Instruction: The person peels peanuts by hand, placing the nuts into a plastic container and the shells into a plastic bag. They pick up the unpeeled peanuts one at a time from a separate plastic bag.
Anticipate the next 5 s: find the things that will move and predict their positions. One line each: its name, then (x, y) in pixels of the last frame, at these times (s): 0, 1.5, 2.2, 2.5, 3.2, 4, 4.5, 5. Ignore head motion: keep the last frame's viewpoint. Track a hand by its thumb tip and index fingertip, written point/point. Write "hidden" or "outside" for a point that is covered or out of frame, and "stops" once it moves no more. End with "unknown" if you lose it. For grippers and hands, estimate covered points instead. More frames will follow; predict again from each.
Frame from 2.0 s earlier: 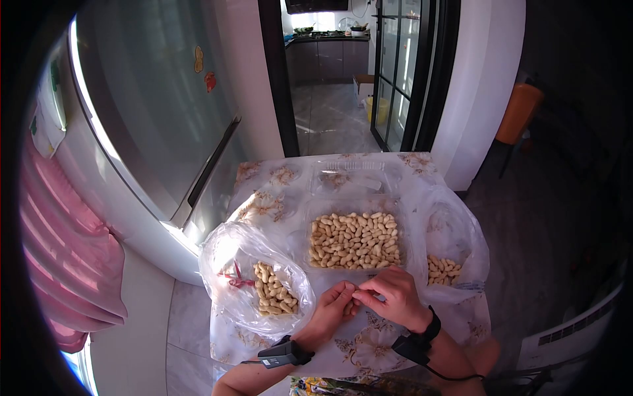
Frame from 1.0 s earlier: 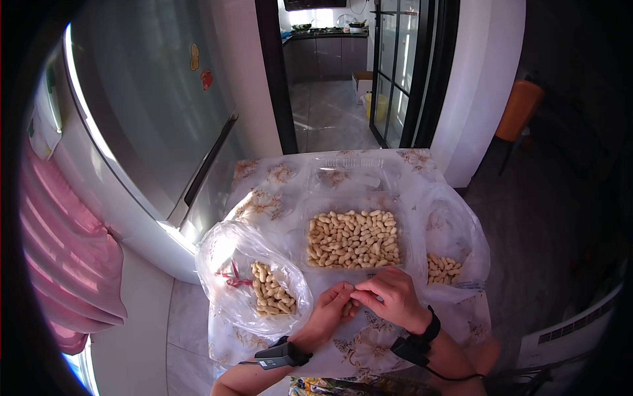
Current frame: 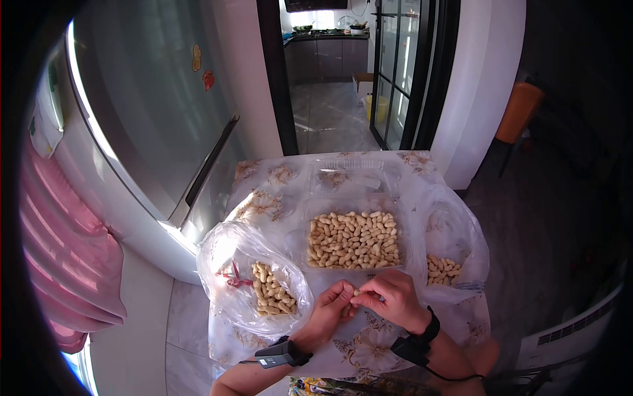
peanut in shell: (356, 293) (359, 300) (358, 299) (371, 281) hidden hidden hidden hidden
left hand: (348, 285)/(356, 298) (355, 306)/(351, 299) (350, 299)/(348, 299) (358, 299)/(358, 297) (368, 311)/(376, 307) (361, 298)/(370, 304) (360, 298)/(369, 302) (365, 311)/(373, 302)
right hand: (353, 299)/(366, 294) (358, 300)/(357, 294) (356, 304)/(363, 298) (365, 290)/(371, 284) (375, 268)/(379, 258) (394, 267)/(383, 263) (361, 257)/(349, 255) (368, 246)/(357, 235)

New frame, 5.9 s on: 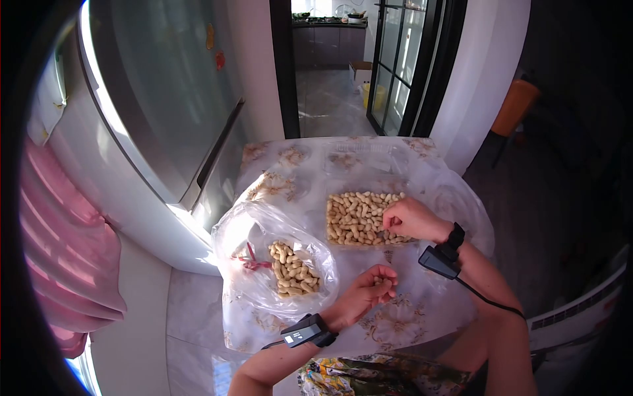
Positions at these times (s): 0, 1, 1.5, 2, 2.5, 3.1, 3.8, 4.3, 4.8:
small handful of peanuts: (380, 281) (379, 282) (380, 282) (379, 273) (376, 271) (366, 271) (367, 271) (369, 271) (371, 272)
peanut in shell: hidden hidden hidden hidden hidden (385, 267) (384, 267) (370, 272) hidden
left hand: (389, 282)/(394, 276) (388, 282)/(393, 276) (386, 285)/(392, 274) (365, 258)/(390, 253) (359, 254)/(385, 249) (376, 267)/(381, 261) (378, 270)/(378, 259) (384, 275)/(388, 265) (363, 277)/(382, 274)
right hand: (393, 226)/(390, 224) (441, 199)/(443, 193) (416, 237)/(416, 225) (394, 264)/(393, 254) (381, 275)/(383, 266) (387, 271)/(388, 260) (387, 272)/(385, 262) (375, 276)/(373, 266) (314, 290)/(323, 278)

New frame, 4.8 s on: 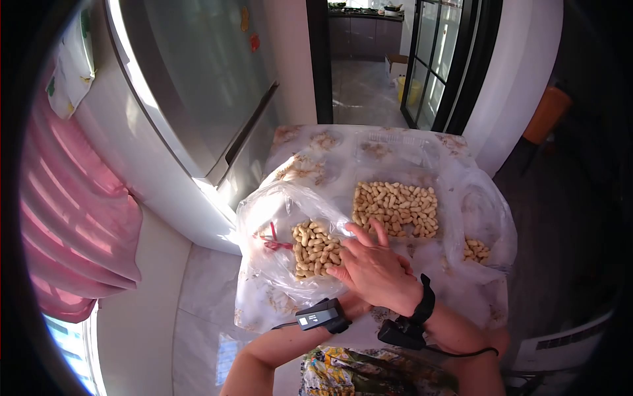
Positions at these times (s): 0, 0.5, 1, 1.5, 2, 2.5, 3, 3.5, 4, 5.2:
peanut in shell: hidden hidden hidden hidden hidden hidden (397, 269) (432, 259) hidden hidden
left hand: (383, 267)/(403, 267) (380, 241)/(408, 251) (374, 239)/(408, 246) (380, 241)/(415, 246) (391, 249)/(406, 251) (380, 245)/(402, 245) (377, 241)/(410, 247) (388, 245)/(412, 252) (388, 248)/(413, 259) (381, 243)/(411, 258)
right hand: (332, 275)/(343, 264) (417, 253)/(419, 247) (407, 268)/(407, 257) (406, 267)/(408, 261) (410, 263)/(413, 255) (381, 256)/(382, 243) (400, 279)/(404, 269) (431, 263)/(437, 258) (473, 253)/(481, 241) (410, 207)/(411, 201)

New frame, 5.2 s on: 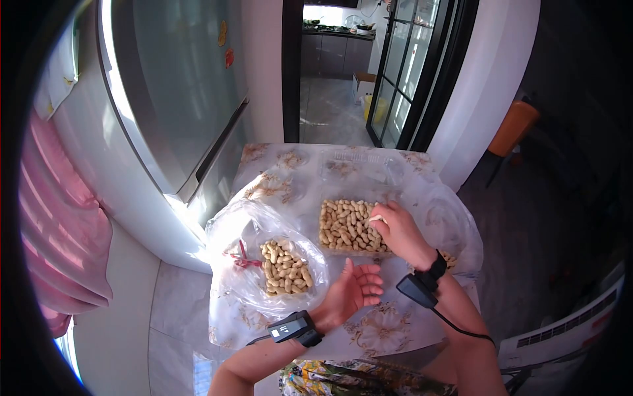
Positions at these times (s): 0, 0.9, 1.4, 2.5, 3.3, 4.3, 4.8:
left hand: (348, 258)/(379, 271) (355, 264)/(375, 272) (366, 267)/(376, 272) (367, 268)/(373, 268) (363, 267)/(372, 267) (367, 284)/(371, 281) (365, 269)/(375, 273)
right hand: (375, 223)/(376, 217) (376, 272)/(378, 267) (374, 275)/(373, 263) (379, 272)/(381, 261) (383, 266)/(383, 258) (348, 273)/(348, 265) (381, 281)/(382, 267)

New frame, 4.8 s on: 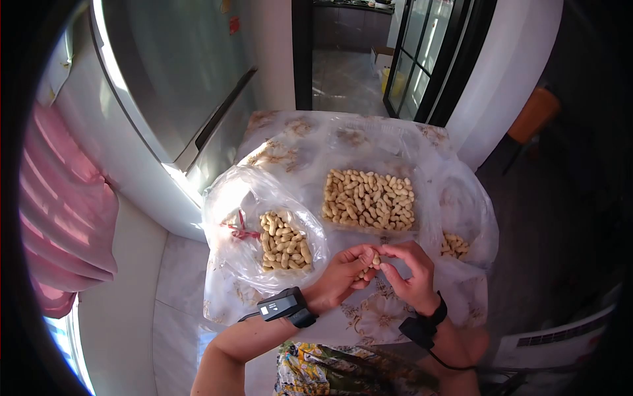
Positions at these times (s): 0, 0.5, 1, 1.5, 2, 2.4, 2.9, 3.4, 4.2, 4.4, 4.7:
peanut in shell: (376, 259) (385, 259) (388, 256) (330, 258) hidden hidden hidden hidden hidden hidden hidden
peanut in shell: hidden hidden hidden hidden (375, 258) (378, 260) (381, 258) (398, 253) hidden hidden hidden
left hand: (368, 248)/(380, 254) (371, 248)/(384, 258) (372, 256)/(381, 252) (367, 279)/(375, 269) (366, 244)/(374, 251) (366, 246)/(374, 254) (366, 245)/(377, 257) (377, 270)/(389, 260) (342, 231)/(385, 246) (348, 233)/(389, 246) (351, 231)/(388, 242)
right hand: (385, 263)/(388, 248) (387, 264)/(391, 254) (391, 260)/(394, 253) (339, 266)/(340, 256) (392, 257)/(394, 242) (384, 267)/(385, 258) (386, 265)/(388, 256) (404, 260)/(409, 250) (366, 267)/(366, 256) (377, 261)/(375, 254) (384, 256)/(383, 243)

